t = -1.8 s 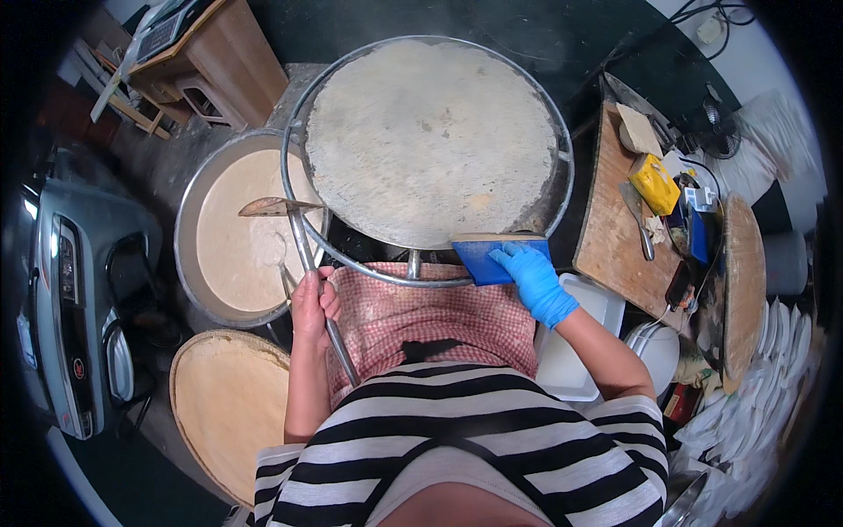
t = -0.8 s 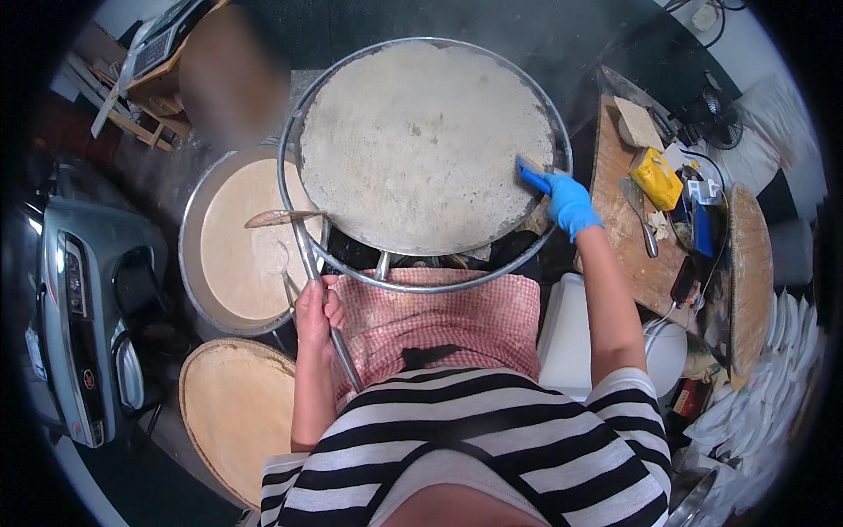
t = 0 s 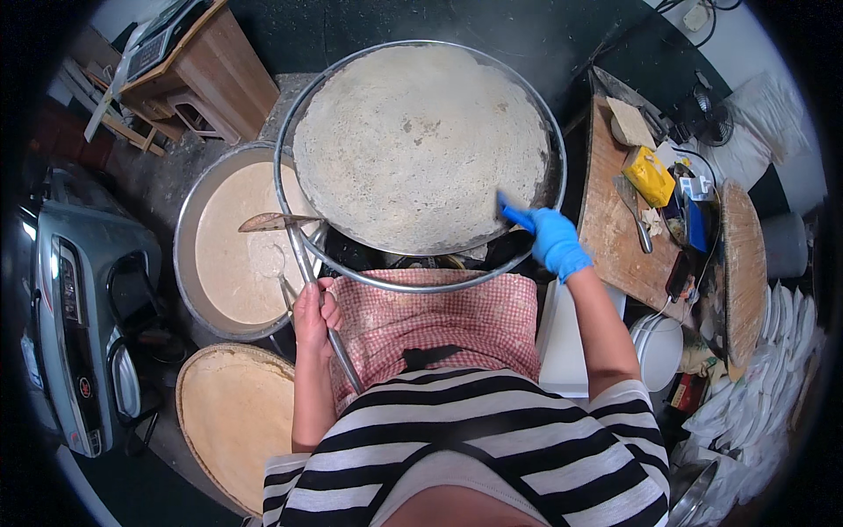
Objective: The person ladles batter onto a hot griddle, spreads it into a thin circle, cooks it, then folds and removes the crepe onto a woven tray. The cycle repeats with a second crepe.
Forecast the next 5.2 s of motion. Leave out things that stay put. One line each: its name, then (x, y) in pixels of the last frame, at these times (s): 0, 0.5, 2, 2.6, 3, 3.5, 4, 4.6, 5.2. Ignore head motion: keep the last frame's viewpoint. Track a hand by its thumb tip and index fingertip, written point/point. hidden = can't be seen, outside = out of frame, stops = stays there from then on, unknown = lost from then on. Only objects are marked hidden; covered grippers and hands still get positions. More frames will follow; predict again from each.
blue plastic scraper: (511, 213) (533, 157) (529, 233) (448, 265) (437, 248) (577, 296) (572, 336) (603, 276) (542, 152)
T-shaped wooden spreader with metal handle: (298, 248) (293, 250) (286, 256) (288, 257) (337, 216) (609, 240) (581, 319) (574, 339) (574, 339)
left hand: (309, 282)/(330, 282) (305, 284)/(326, 283) (301, 289)/(321, 287) (302, 289)/(323, 286) (356, 246)/(366, 229) (407, 274)/(415, 273) (330, 254)/(335, 258) (326, 255)/(331, 258) (331, 264)/(336, 268)
right hand: (535, 237)/(527, 226) (549, 181)/(538, 164) (541, 241)/(550, 233) (468, 281)/(447, 266) (456, 274)/(440, 258) (579, 324)/(566, 315) (572, 339)/(563, 346) (598, 291)/(603, 278) (559, 170)/(554, 160)

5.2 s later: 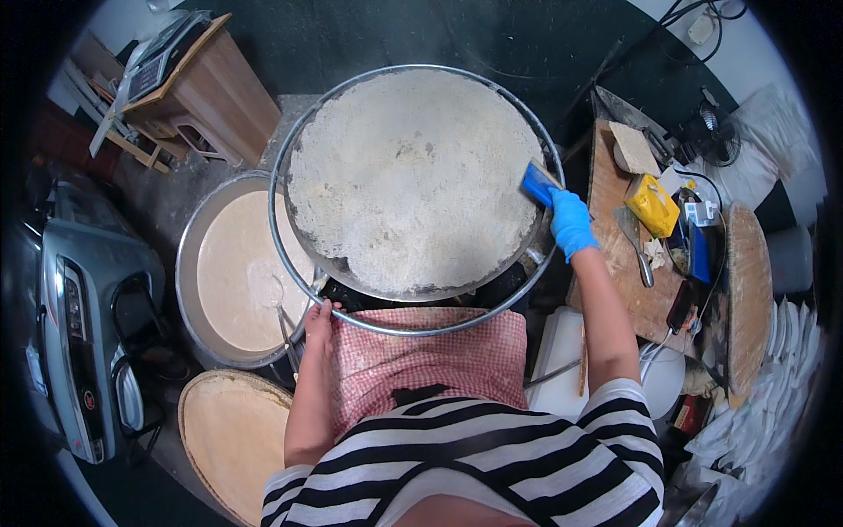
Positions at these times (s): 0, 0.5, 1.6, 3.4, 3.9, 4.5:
blue plastic scraper: (540, 184) (527, 221) (489, 305) (490, 312) stops
left hand: (326, 299)/(331, 302) (330, 291)/(335, 295) (338, 311)/(346, 312) (336, 304)/(343, 306) stops
right hand: (558, 203)/(552, 192) (537, 238)/(534, 234) (498, 327)/(501, 307) stops

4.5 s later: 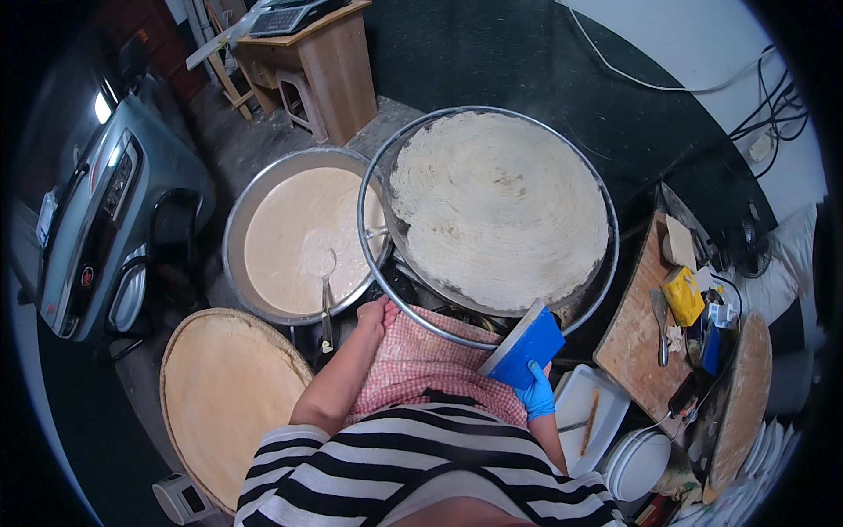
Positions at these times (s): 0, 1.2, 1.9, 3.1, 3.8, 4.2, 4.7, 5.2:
blue plastic scraper: (524, 347) (472, 307) (468, 313) (516, 335) (503, 334) (493, 328) (449, 313) (429, 287)
left hand: (385, 295)/(391, 299) (391, 296)/(395, 301) (390, 297)/(397, 301) (386, 273)/(393, 282) (383, 269)/(389, 276) (457, 336)/(462, 342) (410, 322)/(416, 320) (390, 287)/(394, 291)
right hand: (529, 364)/(537, 345) (504, 332)/(492, 307) (490, 341)/(486, 316) (534, 343)/(520, 342) (516, 346)/(501, 338) (505, 345)/(496, 336) (482, 332)/(472, 316) (464, 300)/(451, 286)

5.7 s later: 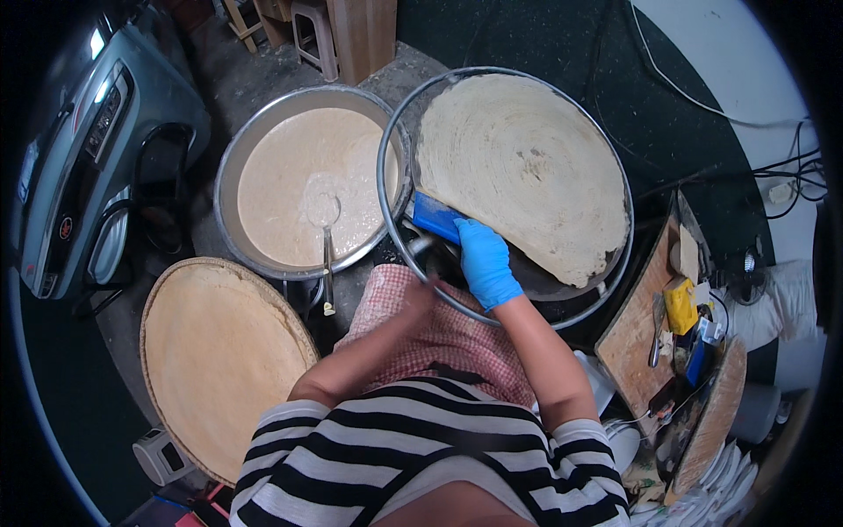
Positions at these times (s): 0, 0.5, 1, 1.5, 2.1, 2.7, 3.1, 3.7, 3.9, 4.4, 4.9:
blue plastic scraper: (436, 217) (426, 190) (425, 168) (421, 157) (462, 154) (500, 153) (500, 189) (498, 247) (497, 267) (545, 319) (590, 306)
large thin crepe: (523, 171) (526, 170) (529, 171) (533, 168) (541, 162) (551, 154) (544, 147) (518, 178) (514, 178) (514, 195) (424, 198)
left hand: (435, 274)/(438, 282) (407, 241)/(416, 251) (408, 236)/(414, 249) (419, 253)/(418, 262) (477, 320)/(480, 326) (428, 311)/(432, 318) (418, 315)/(423, 316) (426, 280)/(406, 238) (434, 243)/(432, 194) (516, 276)/(522, 268) (363, 137)/(357, 119)
right hand: (465, 236)/(461, 225) (457, 210)/(450, 197) (452, 186)/(449, 181) (449, 176)/(447, 174) (484, 168)/(484, 163) (513, 147)/(518, 138) (542, 163)/(547, 153) (524, 243)/(532, 230) (519, 285)/(521, 263) (552, 347)/(556, 328) (586, 329)/(602, 307)

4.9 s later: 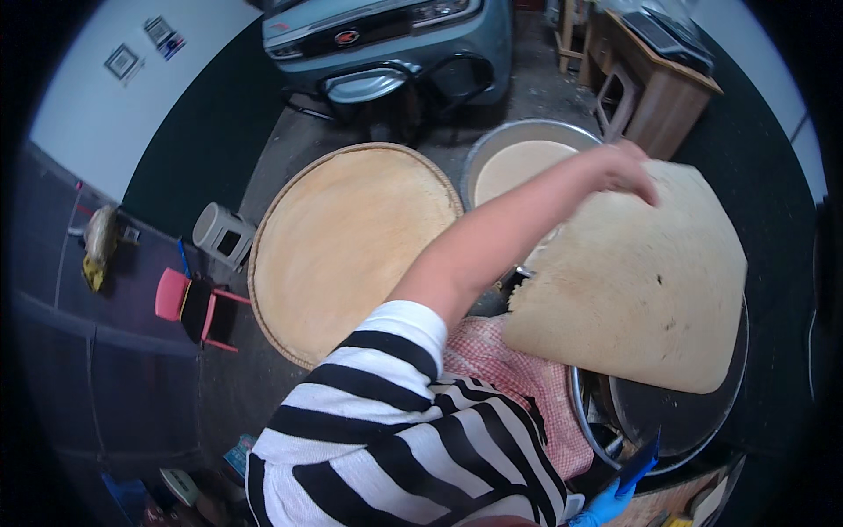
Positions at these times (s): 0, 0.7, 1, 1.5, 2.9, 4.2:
blue plastic scraper: (640, 462) (662, 409) (654, 407) (637, 395) (756, 318) outside
long-handled metal ladle: (523, 270) (523, 270) (523, 270) (523, 270) (518, 253) (534, 251)
large thin crepe: (632, 281) (366, 232) (365, 252) (389, 232) stops
left hand: (651, 204)/(652, 191) (314, 273)/(317, 270) (324, 295)/(327, 297) (357, 272)/(336, 269) (486, 275)/(482, 277) (499, 274)/(491, 263)
right hand: (622, 476)/(644, 472) (651, 426)/(666, 418) (641, 434)/(656, 425) (623, 436)/(635, 418) (744, 335)/(744, 333) (511, 512)/(508, 506)

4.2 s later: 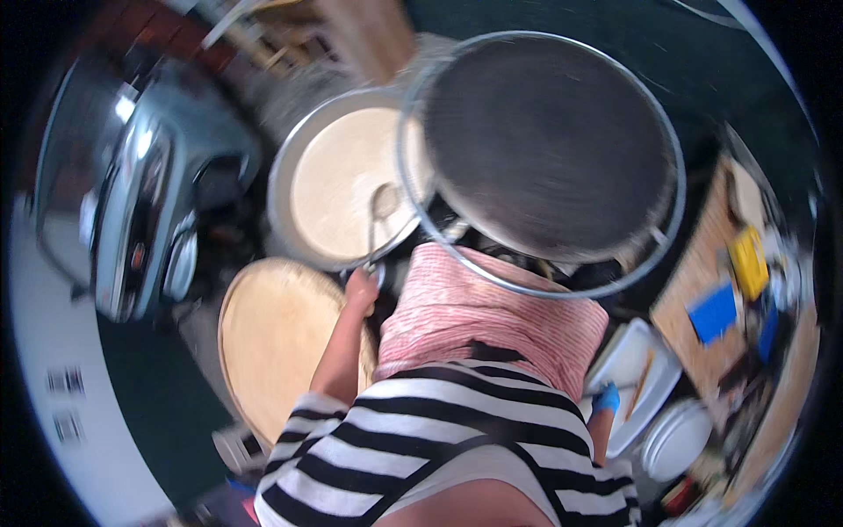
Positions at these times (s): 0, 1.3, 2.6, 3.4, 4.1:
T-shaped wooden spreader with metal handle: (630, 386) (657, 397) (643, 419) (651, 368) (682, 244)
long-handled metal ladle: (373, 233) (363, 212) (361, 226) (325, 192) (439, 139)
left hand: (374, 275)/(363, 274) (374, 244)/(370, 247) (343, 252)/(358, 252) (304, 219)/(325, 217) (436, 203)/(424, 184)
right hand: (612, 380)/(605, 379) (640, 404)/(627, 409) (617, 418)/(602, 424) (622, 364)/(615, 365) (650, 261)/(651, 260)

